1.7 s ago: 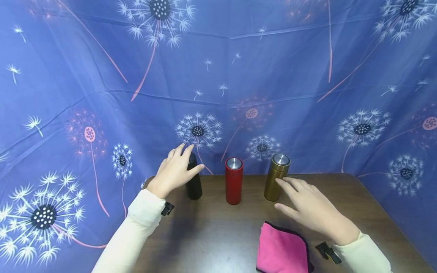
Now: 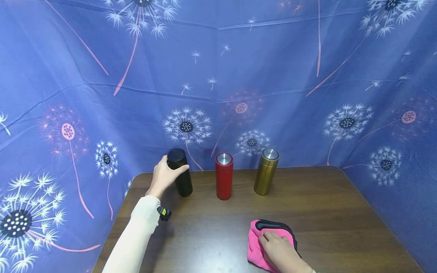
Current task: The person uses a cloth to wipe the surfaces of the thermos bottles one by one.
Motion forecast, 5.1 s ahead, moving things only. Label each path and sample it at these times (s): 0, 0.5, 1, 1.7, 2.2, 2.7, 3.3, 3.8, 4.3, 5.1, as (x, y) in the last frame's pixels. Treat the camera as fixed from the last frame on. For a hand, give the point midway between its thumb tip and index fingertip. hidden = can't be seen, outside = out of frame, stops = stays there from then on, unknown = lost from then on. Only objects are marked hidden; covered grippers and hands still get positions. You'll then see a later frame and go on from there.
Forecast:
black thermos bottle: (182, 176) (182, 175) (184, 180) (203, 206) (220, 225) (229, 231) (228, 229) (227, 226) (226, 227) (224, 230)
pink cloth with black trim: (271, 244) (270, 245) (270, 229) (275, 205) (267, 207) (255, 212) (239, 218) (239, 220) (237, 231) (238, 225)
left hand: (183, 161) (183, 164) (184, 165) (204, 188) (222, 209) (232, 220) (233, 222) (234, 224) (233, 223) (230, 223)
right hand: (268, 248) (267, 244) (276, 223) (288, 203) (278, 205) (264, 212) (245, 221) (241, 222) (238, 234) (242, 225)

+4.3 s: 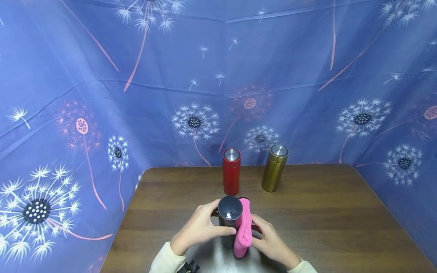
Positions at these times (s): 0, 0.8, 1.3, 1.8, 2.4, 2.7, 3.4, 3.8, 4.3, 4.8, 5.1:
pink cloth with black trim: (244, 227) (244, 220) (245, 210) (243, 210) (243, 216) (242, 224) (242, 220) (241, 207) (241, 203) (242, 212) (241, 220)
left hand: (239, 219) (236, 218) (233, 215) (236, 215) (238, 214) (237, 213) (233, 209) stops
right hand: (245, 229) (248, 221) (250, 212) (249, 211) (245, 216) (244, 223) (245, 219) (244, 208) (245, 205) (243, 214) (241, 220)

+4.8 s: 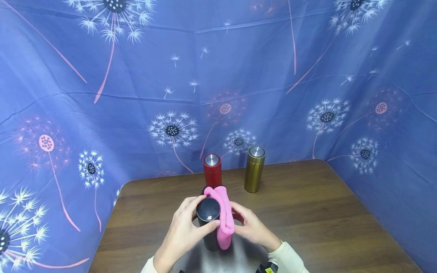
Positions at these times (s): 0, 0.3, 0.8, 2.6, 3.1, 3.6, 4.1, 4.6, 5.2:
black thermos bottle: (210, 221) (210, 221) (210, 222) hidden hidden hidden (204, 218) (196, 209) (189, 197)
pink cloth with black trim: (225, 215) (225, 224) (225, 229) (197, 218) (199, 216) (202, 219) (235, 208) (254, 197) (246, 194)
right hand: (226, 217) (225, 224) (226, 229) (202, 224) (205, 228) (214, 230) (248, 213) (267, 203) (254, 200)

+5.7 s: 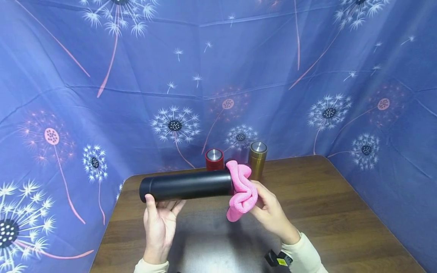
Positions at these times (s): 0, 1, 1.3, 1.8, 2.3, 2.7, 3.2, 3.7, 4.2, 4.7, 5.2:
black thermos bottle: (188, 186) (191, 194) (193, 195) (192, 189) (190, 189) (181, 184) (170, 167) (173, 171) stops
pink cloth with black trim: (241, 191) (244, 192) (245, 193) (243, 199) (244, 203) (249, 203) (252, 205) (254, 206) (254, 206) (257, 206) (259, 206)
left hand: (158, 193) (163, 195) (163, 197) (161, 194) (157, 192) (153, 181) (160, 156) (167, 156) (170, 158) (167, 169) (188, 206)
right hand: (247, 196) (249, 193) (250, 191) (248, 199) (248, 206) (257, 204) (261, 206) (263, 207) (264, 206) (266, 206) (267, 207)

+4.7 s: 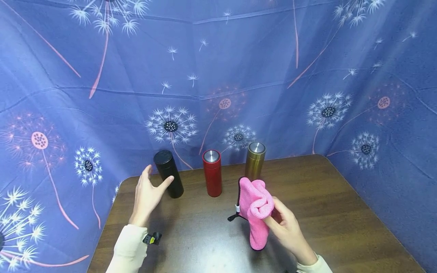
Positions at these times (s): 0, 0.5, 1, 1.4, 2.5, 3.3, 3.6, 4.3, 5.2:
red thermos bottle: (212, 173) (212, 173) (212, 173) (212, 173) (213, 179) (222, 221) stops
pink cloth with black trim: (256, 209) (257, 210) (257, 211) (259, 213) (261, 213) (258, 214) (252, 213) (240, 211) (239, 229)
left hand: (162, 171) (184, 210) (194, 209) (202, 170) (218, 164) (227, 212) (230, 215) (231, 215) (226, 213)
right hand: (265, 209) (266, 211) (266, 212) (268, 213) (270, 213) (268, 214) (261, 214) (245, 214) (241, 231)

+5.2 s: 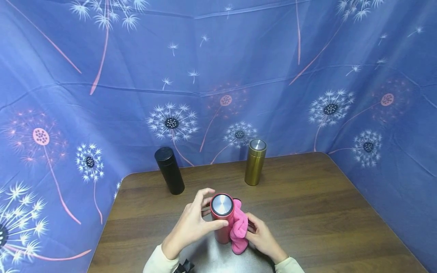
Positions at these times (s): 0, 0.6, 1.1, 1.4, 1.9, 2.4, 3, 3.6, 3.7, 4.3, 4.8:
pink cloth with black trim: (239, 226) (240, 209) (237, 202) (237, 201) (237, 212) (237, 223) (236, 211) (235, 200) (234, 200) (235, 209) (234, 223)
right hand: (242, 228) (245, 210) (244, 205) (243, 203) (241, 214) (239, 223) (241, 212) (242, 204) (241, 203) (239, 211) (238, 222)

